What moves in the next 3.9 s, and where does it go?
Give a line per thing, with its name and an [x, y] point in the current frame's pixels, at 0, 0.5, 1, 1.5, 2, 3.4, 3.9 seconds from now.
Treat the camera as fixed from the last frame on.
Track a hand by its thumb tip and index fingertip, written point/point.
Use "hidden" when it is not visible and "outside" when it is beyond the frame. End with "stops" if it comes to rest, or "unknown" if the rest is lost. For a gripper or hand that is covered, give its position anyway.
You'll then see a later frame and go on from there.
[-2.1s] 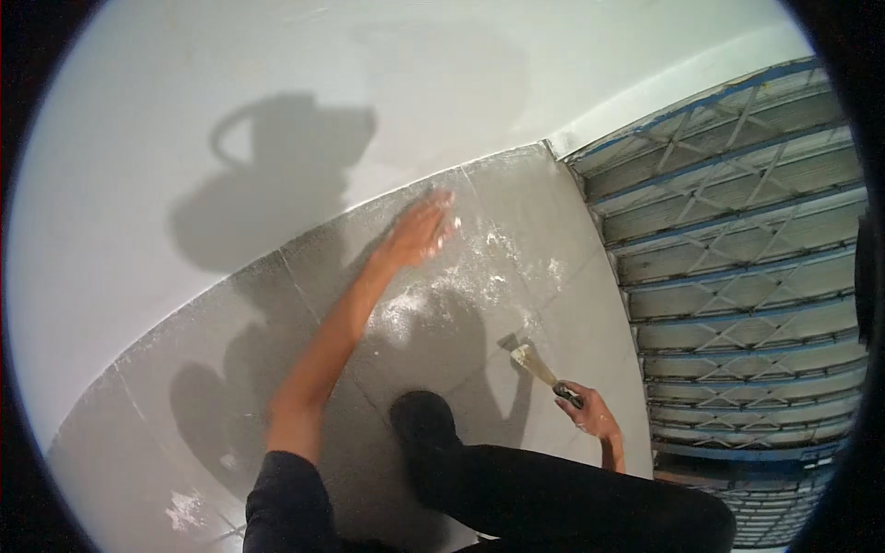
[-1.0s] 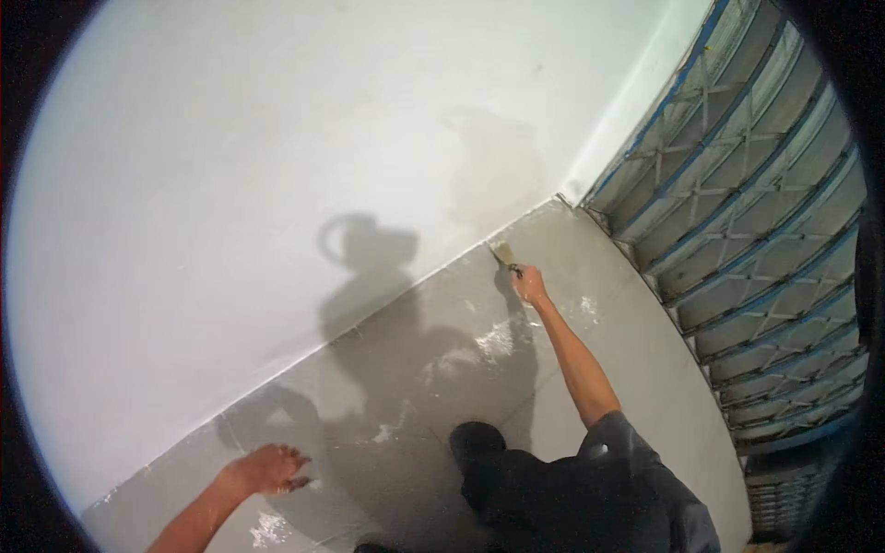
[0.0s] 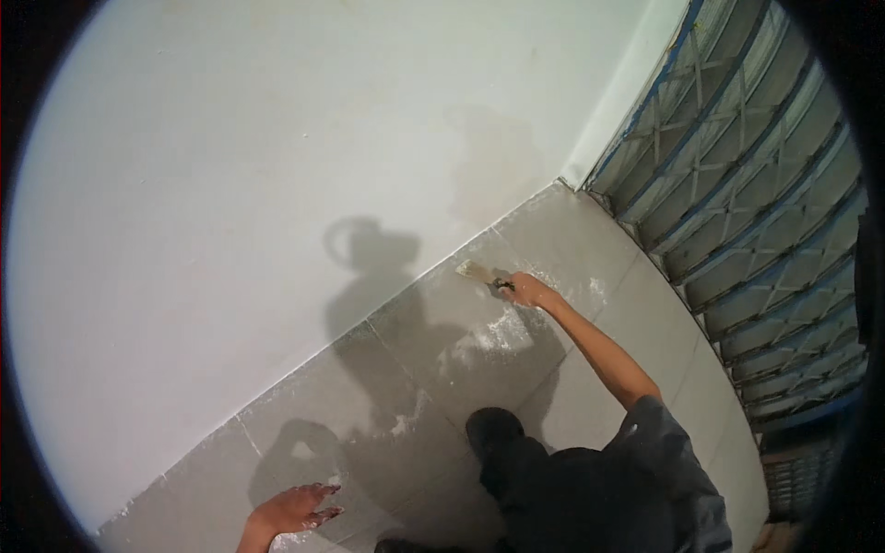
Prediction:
putty knife with black handle: [487, 276] [521, 256] [498, 270] [509, 261] [500, 260] [503, 258] [494, 263]
right hand: [509, 283]/[515, 281] [523, 267]/[526, 266] [510, 277]/[512, 269] [511, 273]/[510, 268] [506, 270]/[509, 260] [511, 272]/[510, 263] [498, 273]/[498, 266]

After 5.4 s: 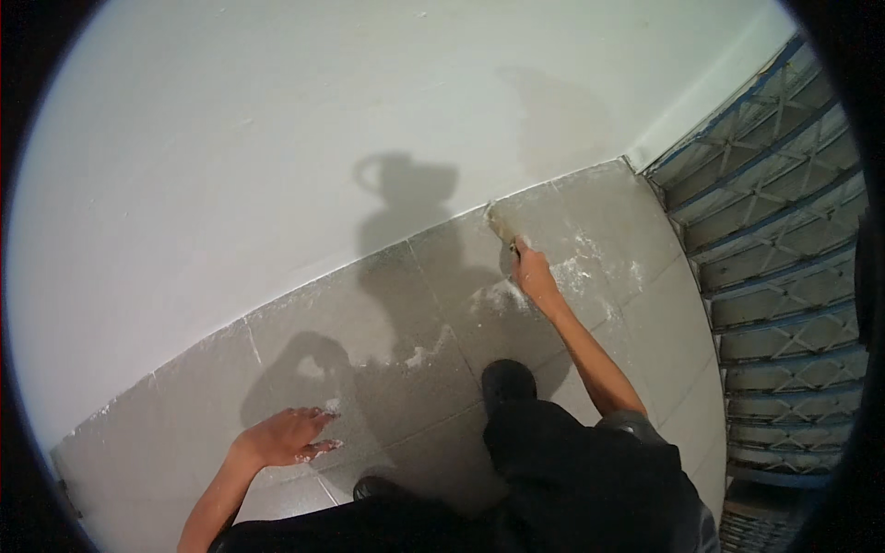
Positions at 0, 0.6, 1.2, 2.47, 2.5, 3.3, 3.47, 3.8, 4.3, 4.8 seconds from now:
putty knife with black handle: [507, 236] [498, 254] [567, 283] [402, 291] [391, 300] [341, 314] [308, 318] [289, 333] [280, 328] [312, 337]
left hand: [336, 447]/[332, 412] [334, 443]/[329, 409] [352, 433]/[348, 390] outside/[254, 550] outside/[252, 550] [316, 549]/[325, 531] [322, 544]/[332, 523] [324, 546]/[338, 523] outside/[332, 534] outside/[341, 534]
right hand: [521, 248]/[522, 235] [516, 268]/[517, 253] [571, 296]/[565, 298] [398, 316]/[403, 292] [389, 321]/[394, 297] [362, 328]/[355, 309] [335, 330]/[329, 315] [300, 336]/[301, 326] [293, 340]/[295, 327] [315, 346]/[322, 356]

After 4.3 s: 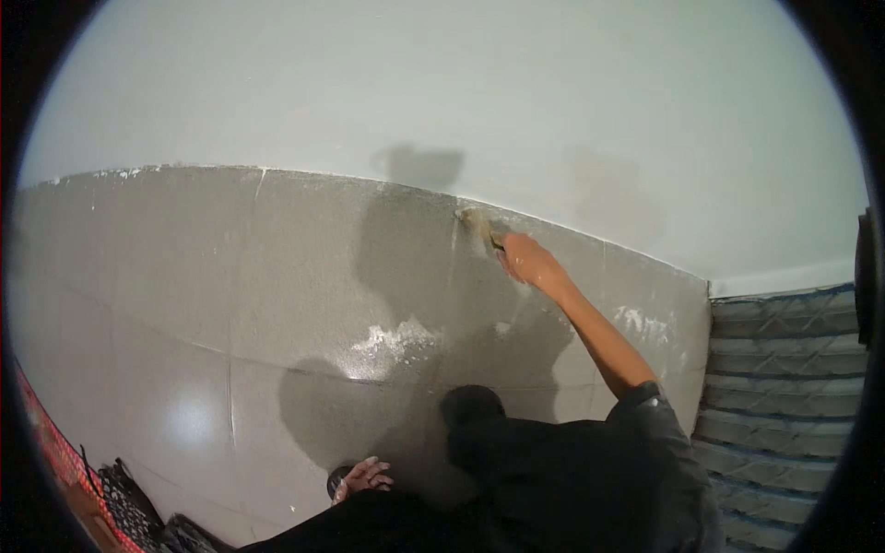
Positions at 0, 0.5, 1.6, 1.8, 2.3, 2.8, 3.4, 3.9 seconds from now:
putty knife with black handle: [487, 232] [500, 258] [487, 249] [496, 247] [495, 247] [484, 247] stops
right hand: [500, 251]/[499, 242] [503, 268]/[493, 280] [485, 252]/[480, 257] [483, 245]/[480, 250] [491, 245]/[487, 252] [474, 247]/[476, 254] stops

